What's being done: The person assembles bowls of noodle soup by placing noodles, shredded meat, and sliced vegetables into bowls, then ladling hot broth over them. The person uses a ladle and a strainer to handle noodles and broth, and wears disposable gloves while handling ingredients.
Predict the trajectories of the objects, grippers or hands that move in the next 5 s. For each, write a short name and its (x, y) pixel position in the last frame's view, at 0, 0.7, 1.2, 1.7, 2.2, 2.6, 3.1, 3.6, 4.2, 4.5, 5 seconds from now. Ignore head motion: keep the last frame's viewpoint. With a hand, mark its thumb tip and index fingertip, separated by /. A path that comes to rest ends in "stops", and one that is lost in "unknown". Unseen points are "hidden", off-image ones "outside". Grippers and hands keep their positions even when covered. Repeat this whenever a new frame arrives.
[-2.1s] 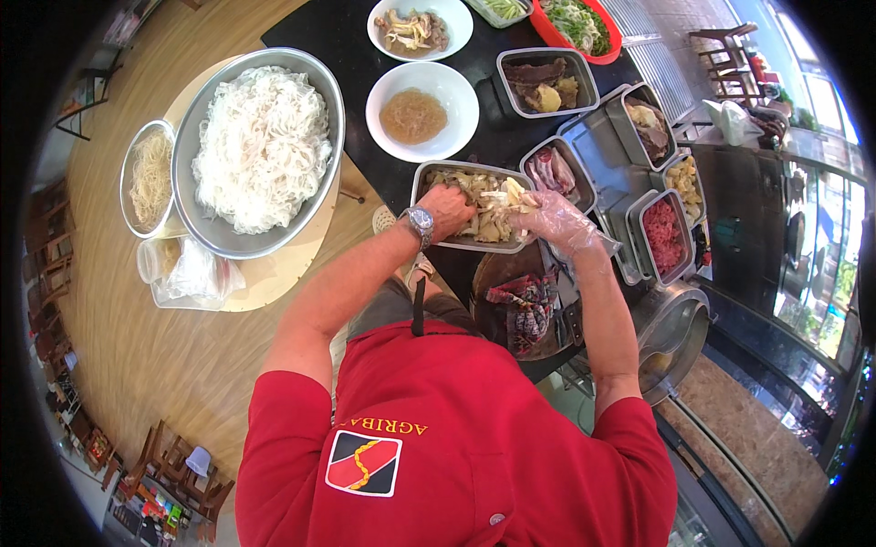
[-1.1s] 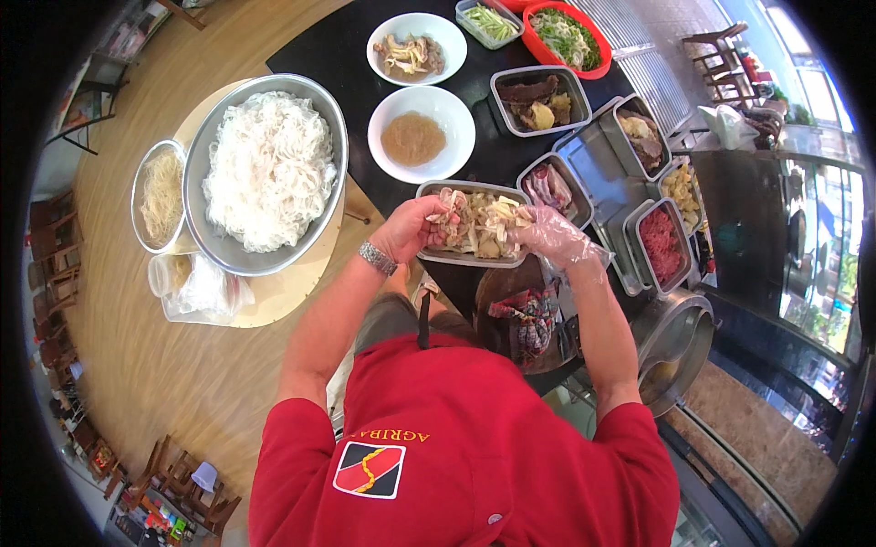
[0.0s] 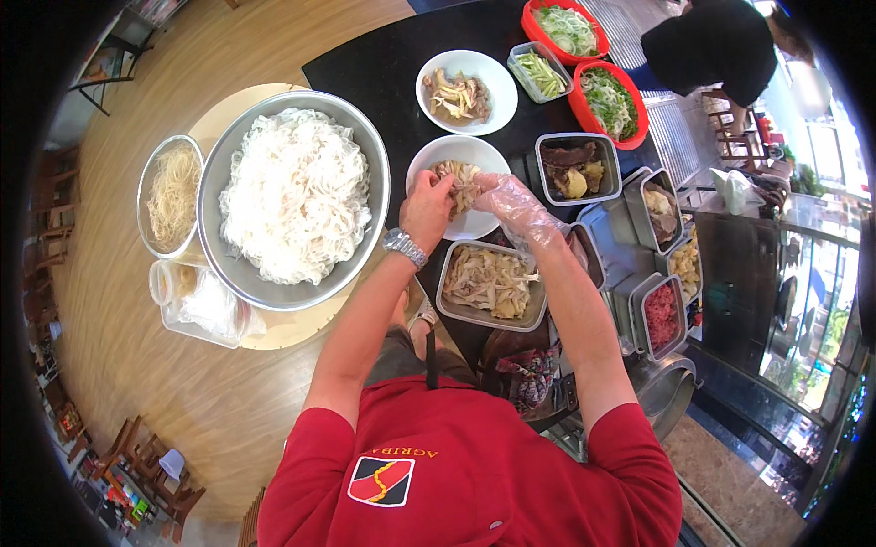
left hand: (449, 199)/(448, 179) (447, 193)/(439, 177) (446, 204)/(445, 197) (445, 204)/(449, 190) (461, 222)/(460, 207) (471, 296)/(467, 294) (479, 285)/(473, 278) (458, 179)/(446, 173) (439, 274)/(438, 262) (463, 289)/(464, 285) (468, 292)/(465, 289)
right hand: (479, 206)/(468, 194) (485, 188)/(482, 188) (474, 176)/(477, 177) (479, 183)/(485, 178) (519, 216)/(519, 216) (531, 293)/(537, 284) (521, 287)/(522, 278) (464, 286)/(455, 265) (501, 285)/(501, 270) (522, 286)/(524, 277) (520, 283)/(522, 272)

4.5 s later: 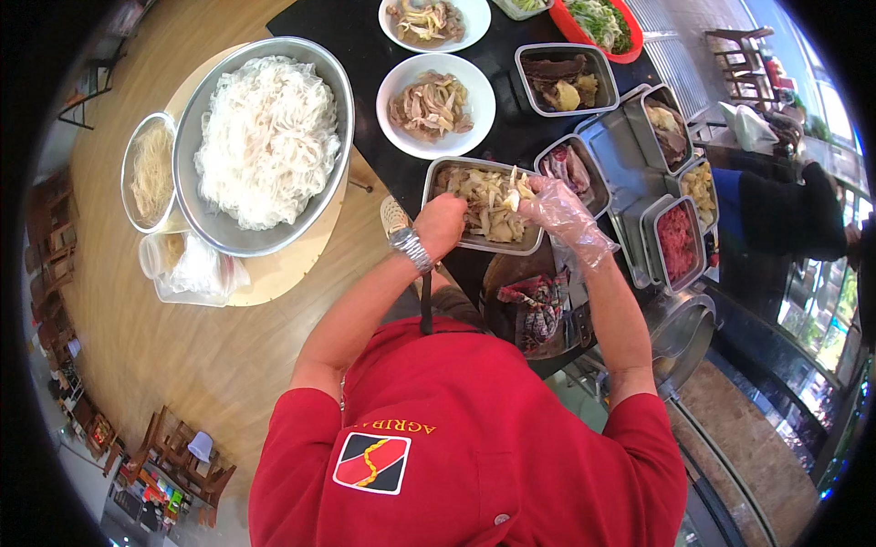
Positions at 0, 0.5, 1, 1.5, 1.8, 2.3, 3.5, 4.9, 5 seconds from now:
left hand: (456, 216)/(457, 213) (461, 219)/(458, 216) (437, 224)/(440, 206) (436, 220)/(443, 204) (454, 190)/(455, 186) (458, 192)/(455, 192) (431, 224)/(427, 212) (437, 213)/(441, 201) (438, 213)/(440, 205)
right hand: (518, 207)/(520, 199) (516, 205)/(519, 194) (483, 209)/(509, 178) (500, 228)/(486, 200) (513, 210)/(510, 198) (510, 208)/(507, 186) (516, 198)/(511, 189) (513, 204)/(502, 204) (511, 207)/(501, 206)

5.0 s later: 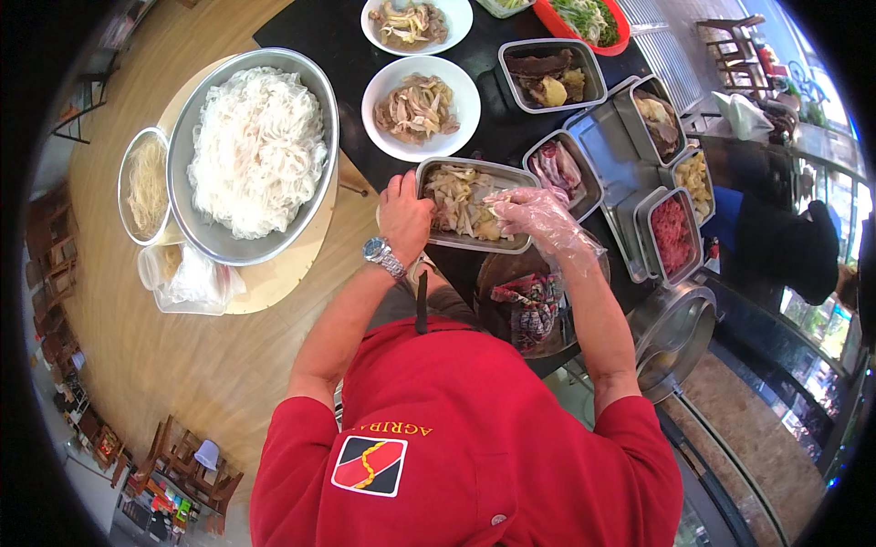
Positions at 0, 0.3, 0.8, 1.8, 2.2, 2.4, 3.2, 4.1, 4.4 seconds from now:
left hand: (429, 216)/(431, 207) (428, 201)/(424, 192) (431, 120)/(409, 91) (457, 202)/(461, 196) (445, 204)/(446, 199) (435, 218)/(436, 207) (453, 219)/(448, 207) (469, 213)/(471, 209) (464, 212)/(461, 207)
right hand: (500, 207)/(491, 206) (506, 202)/(494, 201) (449, 211)/(440, 192) (520, 196)/(510, 187) (505, 192)/(500, 192) (517, 193)/(511, 196) (488, 208)/(481, 193) (498, 224)/(497, 231) (506, 204)/(504, 206)

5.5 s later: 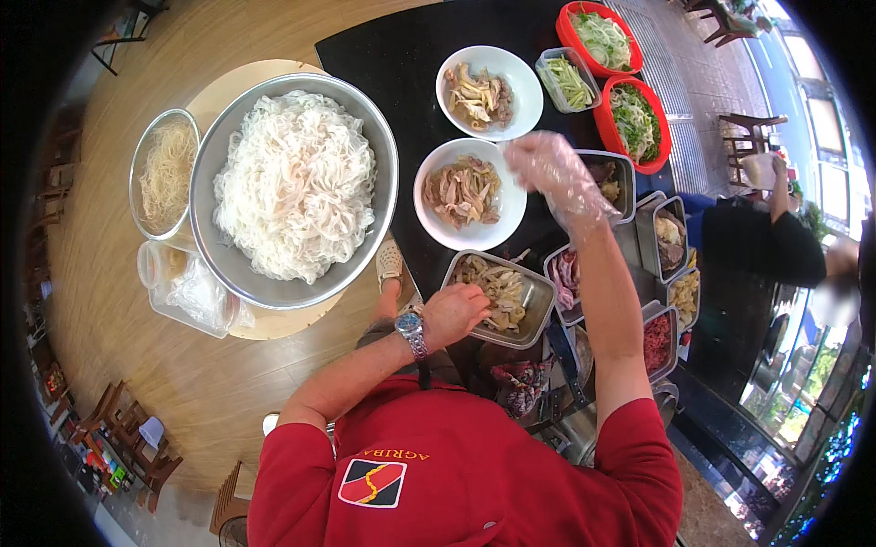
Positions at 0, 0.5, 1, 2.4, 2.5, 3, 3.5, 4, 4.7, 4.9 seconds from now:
left hand: (483, 316)/(479, 308) (475, 261)/(474, 246) (439, 209)/(440, 193) (449, 234)/(453, 212) (447, 244)/(448, 222) (445, 252)/(440, 231) (441, 293)/(439, 282) (444, 286)/(445, 273) (459, 288)/(466, 278) (462, 292)/(462, 290)
right hand: (507, 159)/(508, 164) (499, 224)/(500, 224) (505, 219)/(516, 215) (488, 176)/(487, 170) (488, 175)/(488, 168) (473, 193)/(472, 186) (529, 251)/(535, 258) (482, 303)/(483, 267) (523, 307)/(528, 284) (521, 306)/(526, 281)

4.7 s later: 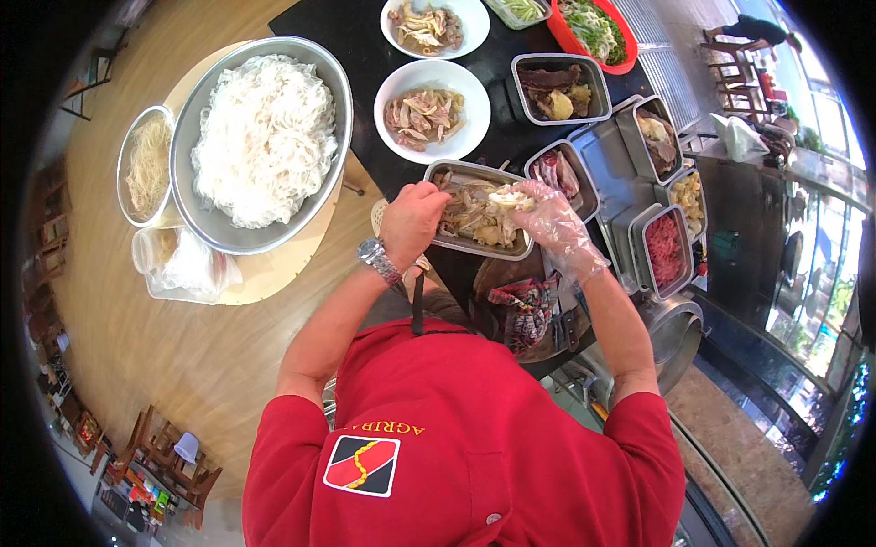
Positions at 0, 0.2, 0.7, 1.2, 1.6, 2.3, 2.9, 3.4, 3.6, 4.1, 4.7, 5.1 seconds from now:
left hand: (441, 206)/(446, 195) (448, 214)/(448, 212) (462, 217)/(452, 214) (440, 207)/(433, 198) (433, 202)/(426, 193) (426, 199)/(423, 192) (465, 208)/(462, 205) (476, 214)/(472, 208) (466, 226)/(461, 218) (478, 214)/(478, 208) (403, 20)/(403, 18) (414, 28)/(412, 28)
right hand: (513, 216)/(514, 194) (509, 214)/(511, 190) (527, 220)/(527, 210) (517, 221)/(516, 217) (490, 215)/(493, 216) (462, 222)/(467, 213) (486, 218)/(477, 223) (488, 226)/(493, 226) (521, 228)/(528, 220) (531, 209)/(551, 196) (436, 58)/(445, 57) (441, 50)/(445, 56)

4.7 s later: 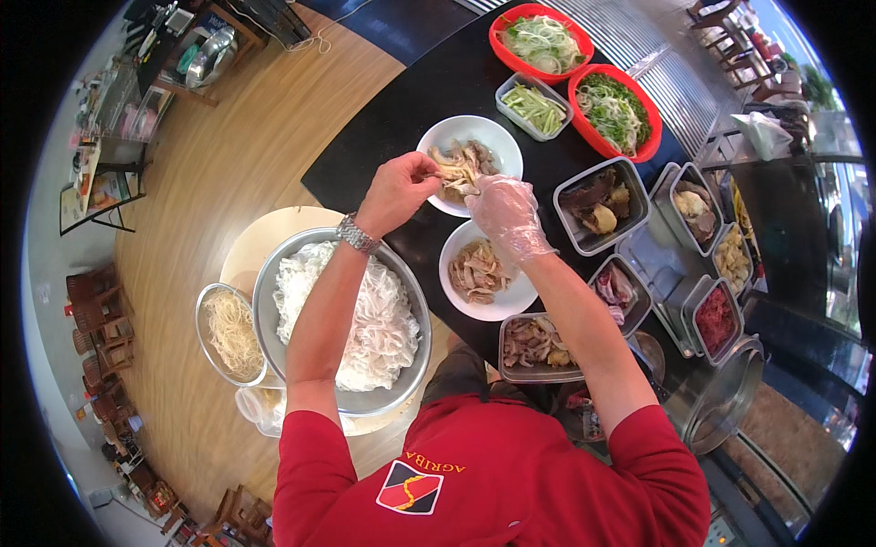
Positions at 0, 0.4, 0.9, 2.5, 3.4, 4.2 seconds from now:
metal tray of shredded chicken: (545, 347) (545, 347) (545, 347) (633, 291) (665, 251) (660, 257)
left hand: (438, 181)/(437, 176) (450, 179)/(447, 176) (453, 174)/(453, 166) (487, 368)/(485, 348) (369, 363)/(368, 341) (313, 462)/(297, 455)
right hand: (479, 202)/(486, 196) (483, 198)/(487, 199) (537, 266)/(542, 260) (661, 330)/(653, 334) (669, 279)/(667, 282) (614, 114)/(615, 102)

